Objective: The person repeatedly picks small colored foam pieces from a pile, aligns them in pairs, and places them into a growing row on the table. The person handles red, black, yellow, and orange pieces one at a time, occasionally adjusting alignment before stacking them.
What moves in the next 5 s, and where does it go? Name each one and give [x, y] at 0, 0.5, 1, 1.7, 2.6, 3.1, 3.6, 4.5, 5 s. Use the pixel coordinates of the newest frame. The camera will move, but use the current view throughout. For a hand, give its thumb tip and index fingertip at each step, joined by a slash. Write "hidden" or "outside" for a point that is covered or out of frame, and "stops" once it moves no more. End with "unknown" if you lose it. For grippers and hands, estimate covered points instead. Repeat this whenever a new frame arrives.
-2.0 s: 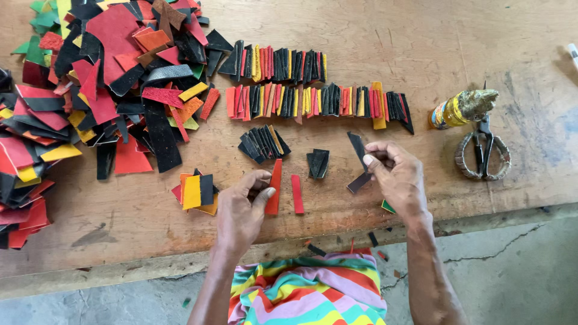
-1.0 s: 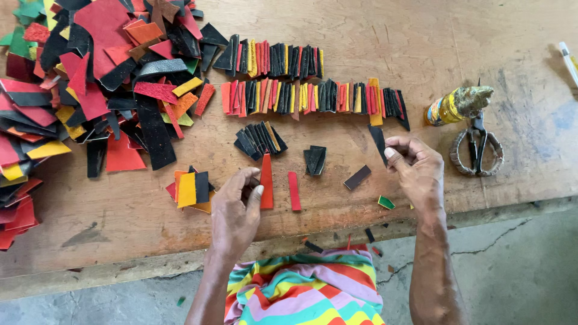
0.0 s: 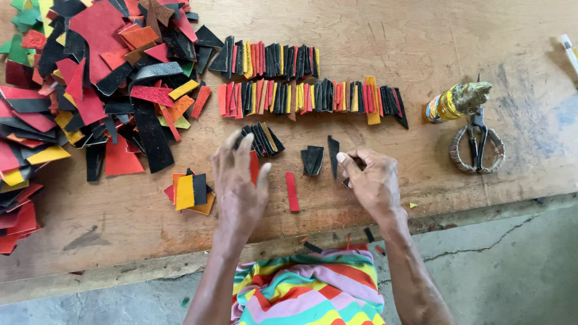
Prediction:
small bunch of black foam pieces: [261, 140] [255, 143] [240, 135] [246, 137] stops
orange-tan foam wedge: [269, 137] [268, 142] [303, 133] [298, 195] [271, 196] [285, 197] [302, 195] [291, 201] [292, 202]
black foam rectangle: hidden [273, 145] [316, 136] [295, 206] [278, 154] stops
black foam triangle: [314, 159] [314, 159] [314, 159] [314, 159] [314, 159] [308, 161] [327, 161] [304, 197] [303, 197]
left hand: [267, 166]/[249, 136] [262, 159]/[258, 142] [234, 145]/[231, 130] [298, 222]/[291, 198] [249, 184]/[261, 185] [280, 192]/[276, 172] [301, 192]/[298, 171] [291, 197]/[289, 181] [291, 198]/[291, 183]
right hand: [343, 159]/[341, 160] [272, 152]/[269, 138] [317, 148]/[313, 135] [302, 212]/[301, 201] [324, 149]/[317, 132] [307, 169]/[311, 157] [323, 166]/[328, 161] [311, 195]/[312, 181] [310, 194]/[311, 181]

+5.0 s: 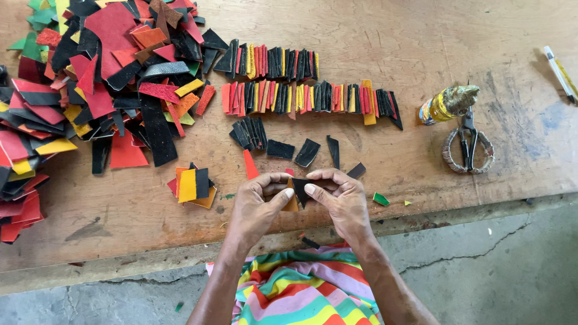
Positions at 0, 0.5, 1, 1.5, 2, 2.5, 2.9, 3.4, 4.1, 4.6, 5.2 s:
orange-tan foam wedge: [291, 198] [291, 203] [293, 203] [293, 204] [292, 200] [292, 191] [291, 191] [291, 190] [291, 184] [288, 184] [287, 200]
black foam triangle: [303, 190] [303, 193] [303, 193] [303, 195] [303, 193] [303, 186] [301, 186] [303, 184] [303, 179] [298, 180] [295, 192]
left hand: [291, 192]/[291, 178] [291, 190]/[295, 185] [292, 197]/[295, 183] [293, 199]/[290, 180] [293, 195]/[291, 182] [293, 197]/[289, 176] [291, 196]/[284, 172] [294, 200]/[285, 167] [294, 193]/[277, 161] [295, 196]/[286, 171] [284, 190]/[286, 181]
right hand: [309, 188]/[310, 176] [305, 191]/[308, 177] [305, 190]/[302, 178] [304, 194]/[304, 183] [305, 192]/[305, 181] [310, 194]/[309, 186] [306, 199]/[305, 187] [308, 197]/[305, 190] [306, 191]/[306, 184] [302, 193]/[300, 185] [298, 189]/[295, 188]

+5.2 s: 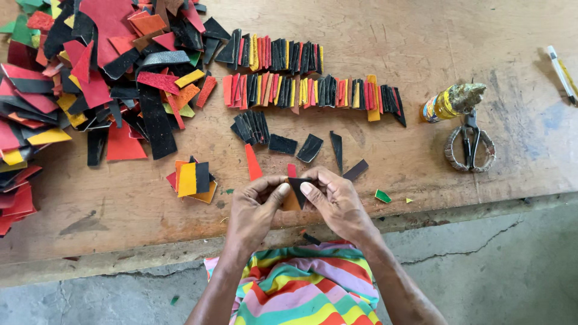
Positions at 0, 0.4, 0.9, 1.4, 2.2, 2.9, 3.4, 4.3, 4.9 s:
orange-tan foam wedge: [291, 198] [289, 203] [283, 207] hidden hidden [179, 188] stops
black foam rectangle: [283, 145] [283, 145] [283, 145] [283, 145] [281, 132] [382, 176] [394, 174] [334, 186] [254, 89]
black foam triangle: [299, 190] [298, 188] [294, 196] [214, 181] [194, 182] [189, 179] stops
left hand: [288, 187]/[289, 178] [285, 189]/[288, 181] [279, 186]/[284, 193] [205, 177]/[198, 168] [202, 182]/[185, 162] [236, 179]/[229, 167] [355, 206]/[366, 187] [237, 99]/[234, 77] [236, 109]/[192, 85]
right hand: [302, 187]/[298, 185] [295, 188]/[296, 184] [283, 213]/[285, 198] [280, 224]/[276, 206] [289, 136]/[283, 124] [386, 181]/[390, 171] [398, 178]/[400, 167] [342, 192]/[342, 184] [261, 84]/[257, 82]

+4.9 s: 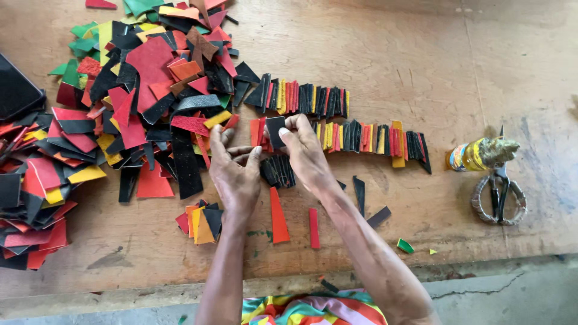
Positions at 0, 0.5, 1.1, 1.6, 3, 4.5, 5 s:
black foam rectangle: [276, 132] [264, 130] [265, 129] [281, 128] [313, 216] [314, 227] [315, 227]
short red-orange foam piece: [255, 132] [248, 129] [210, 128] [230, 136] [292, 216] [295, 231] [301, 230]
left hand: [257, 149]/[217, 127] [251, 142]/[239, 126] [208, 129]/[214, 123] [231, 138]/[240, 136] [288, 217]/[291, 212] [296, 232]/[296, 212] [298, 227]/[297, 210]
right hand: [284, 126]/[279, 124] [271, 129]/[273, 128] [271, 126]/[273, 127] [289, 127]/[288, 125] [320, 221]/[320, 204] [323, 227]/[320, 214] [319, 229]/[318, 214]

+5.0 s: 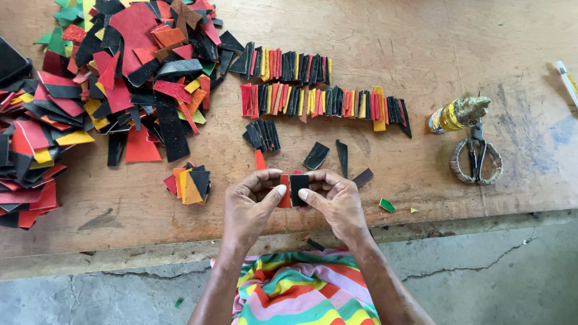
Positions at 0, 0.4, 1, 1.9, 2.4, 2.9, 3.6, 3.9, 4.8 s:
black foam rectangle: [299, 190] [301, 188] [302, 179] [300, 178] [301, 177] [300, 185] [300, 184] [299, 183] [300, 190]
short red-orange foam piece: [284, 190] [283, 188] [283, 180] [285, 179] [286, 179] [287, 185] [285, 184] [285, 184] [287, 192]
left hand: [282, 188]/[282, 173] [279, 187]/[274, 172] [285, 192]/[267, 162] [286, 190]/[270, 161] [285, 190]/[268, 160] [286, 193]/[273, 164] [283, 191]/[276, 169] [283, 191]/[275, 169] [284, 193]/[287, 186]

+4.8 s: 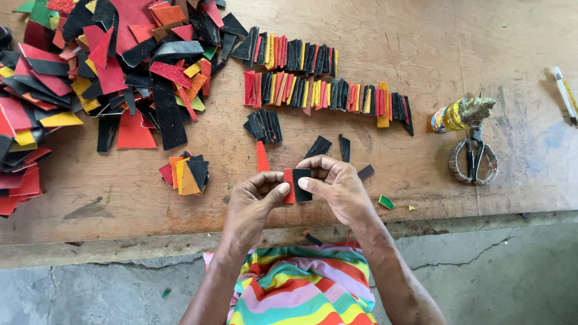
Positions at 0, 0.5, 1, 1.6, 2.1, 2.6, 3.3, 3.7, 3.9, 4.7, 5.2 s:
black foam rectangle: [303, 184] [301, 182] [302, 179] [301, 183] [300, 181] [299, 183] [302, 193] [294, 182] [293, 183] [249, 187] [196, 171]
short red-orange foam piece: [289, 185] [287, 183] [288, 182] [288, 184] [285, 183] [286, 183] [289, 195] [281, 185] [283, 186] [227, 178] [183, 171]
left hand: [287, 186]/[289, 179] [284, 183]/[287, 174] [284, 181]/[286, 172] [286, 181]/[289, 173] [283, 175]/[290, 170] [284, 176]/[289, 170] [285, 184]/[287, 180] [282, 185]/[282, 178] [282, 192]/[282, 182] [243, 174]/[241, 169] [200, 157]/[182, 143]
right hand: [302, 182]/[299, 168] [299, 179]/[295, 165] [299, 176]/[296, 162] [298, 180]/[296, 167] [299, 173]/[295, 165] [296, 173]/[293, 166] [295, 179]/[293, 179] [294, 188]/[288, 186] [292, 192]/[288, 186] [281, 224]/[278, 209] [323, 185]/[324, 178]

